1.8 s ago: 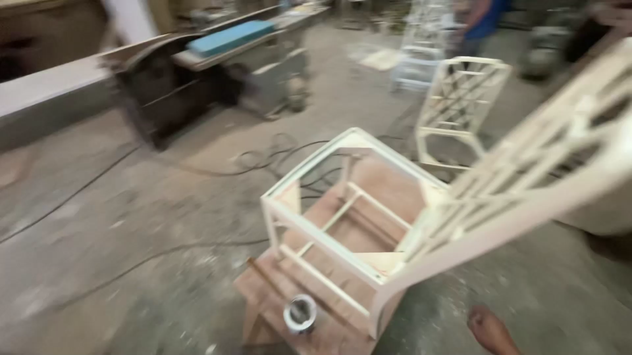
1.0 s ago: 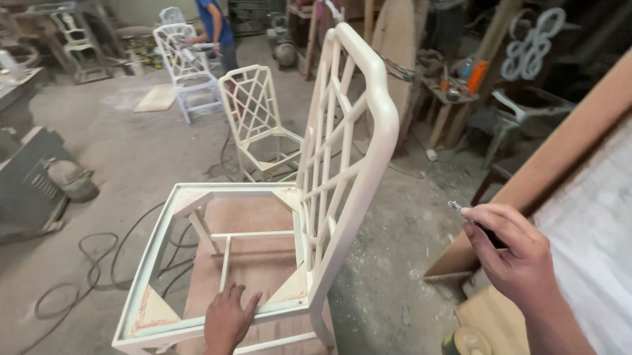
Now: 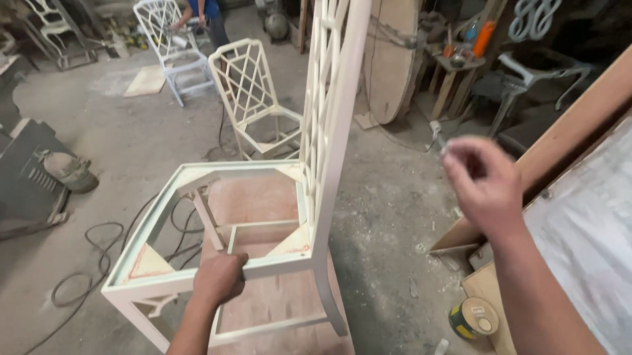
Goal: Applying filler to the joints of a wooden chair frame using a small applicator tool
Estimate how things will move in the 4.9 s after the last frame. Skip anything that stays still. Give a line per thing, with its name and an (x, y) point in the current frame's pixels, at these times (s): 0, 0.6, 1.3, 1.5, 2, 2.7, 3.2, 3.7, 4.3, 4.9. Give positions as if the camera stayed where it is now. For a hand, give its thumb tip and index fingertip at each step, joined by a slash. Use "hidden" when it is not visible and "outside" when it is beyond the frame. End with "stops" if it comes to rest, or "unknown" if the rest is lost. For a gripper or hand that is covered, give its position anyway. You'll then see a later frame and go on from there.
cream lattice-back wooden chair frame: (286, 209) (284, 186) (284, 171) (286, 164) (292, 166) (281, 166) stops
small metal filler applicator: (444, 148) (394, 118) (357, 96) (370, 158) (374, 198) (378, 245) (330, 166) (331, 169) (335, 164) (331, 168)
left hand: (233, 275)/(236, 272) (239, 255)/(242, 252) (239, 227)/(242, 223) (240, 218)/(244, 212) (247, 207)/(237, 196) (247, 190)/(241, 177) (246, 190)/(238, 180) stops
right hand: (448, 158)/(449, 149) (350, 14)/(376, 19) (333, 111)/(362, 100) (359, 162)/(368, 160) (409, 281)/(410, 281) (374, 245)/(372, 240) (338, 172)/(330, 166) stops

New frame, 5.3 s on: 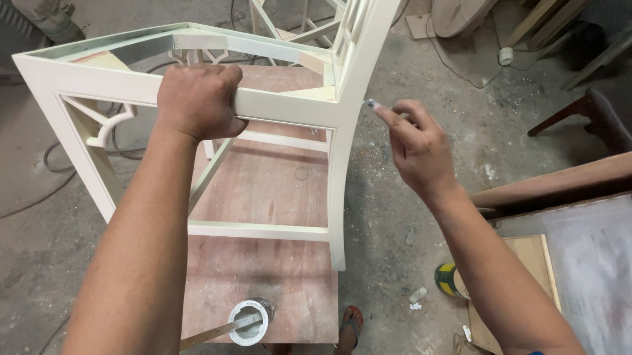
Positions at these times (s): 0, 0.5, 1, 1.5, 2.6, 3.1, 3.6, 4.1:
cream lattice-back wooden chair frame: (298, 91) (303, 89) (304, 103) (304, 115) (308, 100) (308, 103) stops
small metal filler applicator: (380, 109) (401, 78) outside outside outside outside outside outside
left hand: (235, 111)/(224, 91) (234, 126)/(224, 99) (228, 145)/(219, 126) (223, 170)/(216, 152) (226, 162)/(221, 147) (227, 166)/(222, 140) (226, 165)/(221, 146) (220, 161)/(220, 142)
right hand: (389, 119)/(377, 105) (413, 98)/(399, 81) outside outside outside outside outside outside

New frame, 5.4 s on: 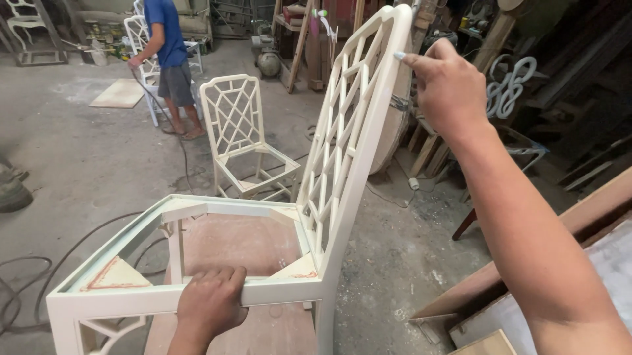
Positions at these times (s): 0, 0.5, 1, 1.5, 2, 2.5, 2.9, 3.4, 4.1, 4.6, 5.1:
cream lattice-back wooden chair frame: (291, 242) (288, 240) (286, 241) (287, 241) (285, 227) (284, 227) (286, 229) (278, 231) (269, 244) (285, 250) (288, 248)
small metal filler applicator: (407, 60) (405, 57) (440, 221) outside outside (331, 231) (332, 235) (336, 245) (327, 261) (364, 223) (357, 193)
left hand: (234, 302)/(233, 285) (234, 300)/(233, 285) (240, 288)/(241, 269) (240, 263)/(239, 248) (237, 246)/(237, 230) (236, 250)/(236, 235) (237, 251)/(237, 236) (238, 259)/(236, 245) (239, 276)/(239, 265) (232, 299)/(232, 287) (225, 302)/(225, 293)
right hand: (422, 73)/(404, 59) (421, 70)/(405, 56) (450, 240)/(436, 220) outside outside (345, 243)/(330, 234) (348, 246)/(331, 236) (343, 254)/(340, 245) (335, 267)/(342, 271) (372, 231)/(366, 219) (370, 208)/(360, 196)

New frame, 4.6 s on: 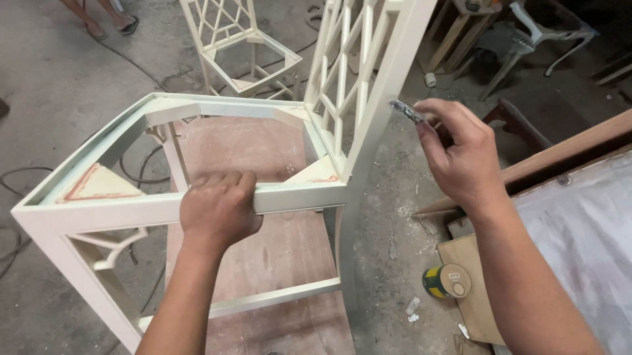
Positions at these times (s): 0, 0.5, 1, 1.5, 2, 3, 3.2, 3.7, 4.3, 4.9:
cream lattice-back wooden chair frame: (301, 150) (305, 147) (302, 148) (299, 147) (298, 149) (293, 149) (290, 148) (281, 153) stops
small metal filler applicator: (409, 112) (405, 69) (395, 91) (387, 126) (379, 130) (372, 167) (366, 175) (409, 102) (388, 143) (372, 172)
left hand: (246, 204)/(244, 192) (239, 207)/(238, 199) (240, 210)/(239, 199) (240, 207)/(240, 198) (249, 207)/(246, 196) (245, 204)/(248, 194) (247, 203)/(249, 194) (247, 208)/(248, 204) (246, 211)/(248, 211) (246, 201)/(247, 202)
right hand: (419, 123)/(413, 106) (421, 90)/(408, 72) (421, 111)/(398, 94) (415, 139)/(389, 124) (404, 148)/(383, 137) (394, 185)/(375, 172) (384, 197)/(369, 184) (415, 131)/(405, 105) (393, 170)/(384, 146) (385, 197)/(370, 177)

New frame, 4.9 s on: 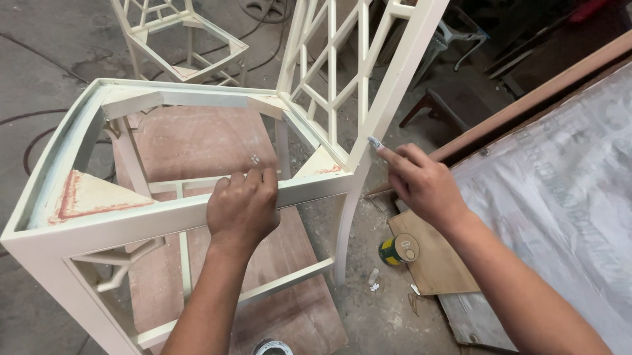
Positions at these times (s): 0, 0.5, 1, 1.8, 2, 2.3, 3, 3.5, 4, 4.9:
cream lattice-back wooden chair frame: (291, 136) (293, 135) (292, 134) (291, 133) (293, 132) (296, 134) (297, 142) (293, 150) (293, 142) (290, 141)
small metal filler applicator: (380, 148) (377, 159) (379, 147) (375, 151) (375, 156) (393, 141) outside outside outside outside
left hand: (263, 186)/(264, 186) (260, 183)/(261, 185) (259, 182)/(261, 182) (261, 180)/(263, 182) (263, 179)/(264, 181) (265, 185)/(263, 188) (258, 217)/(258, 210) (251, 226)/(252, 219) (256, 221)/(255, 213) (250, 206)/(249, 190)
right hand: (393, 169)/(380, 153) (391, 176)/(378, 161) (388, 172)/(379, 154) (385, 175)/(375, 159) (387, 178)/(374, 160) (411, 160)/(399, 146) (535, 29)/(532, 4) outside (531, 5)/outside outside

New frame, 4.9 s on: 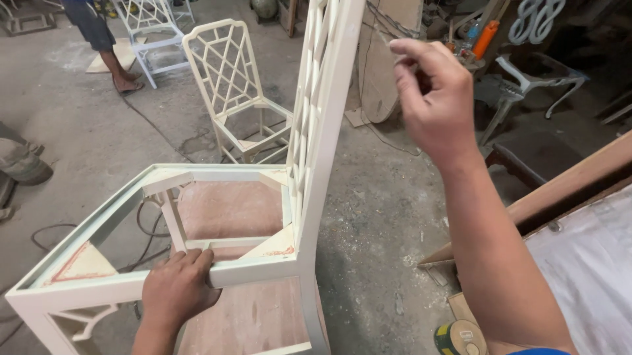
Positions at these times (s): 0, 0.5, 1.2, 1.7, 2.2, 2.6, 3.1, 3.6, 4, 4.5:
cream lattice-back wooden chair frame: (275, 215) (271, 203) (275, 202) (274, 205) (276, 226) (277, 265) (281, 287) (282, 299) stops
small metal filler applicator: (395, 49) (373, 68) (341, 35) (341, 47) (365, 243) (347, 353) outside outside outside outside
left hand: (204, 280)/(204, 264) (209, 254)/(208, 241) (211, 257)/(206, 244) (216, 258)/(211, 241) (224, 284)/(221, 270) outside outside outside outside outside
right hand: (400, 64)/(391, 44) (384, 83)/(375, 66) (354, 46)/(344, 39) (359, 64)/(343, 50) (348, 250)/(345, 243) (331, 351)/outside outside outside outside outside

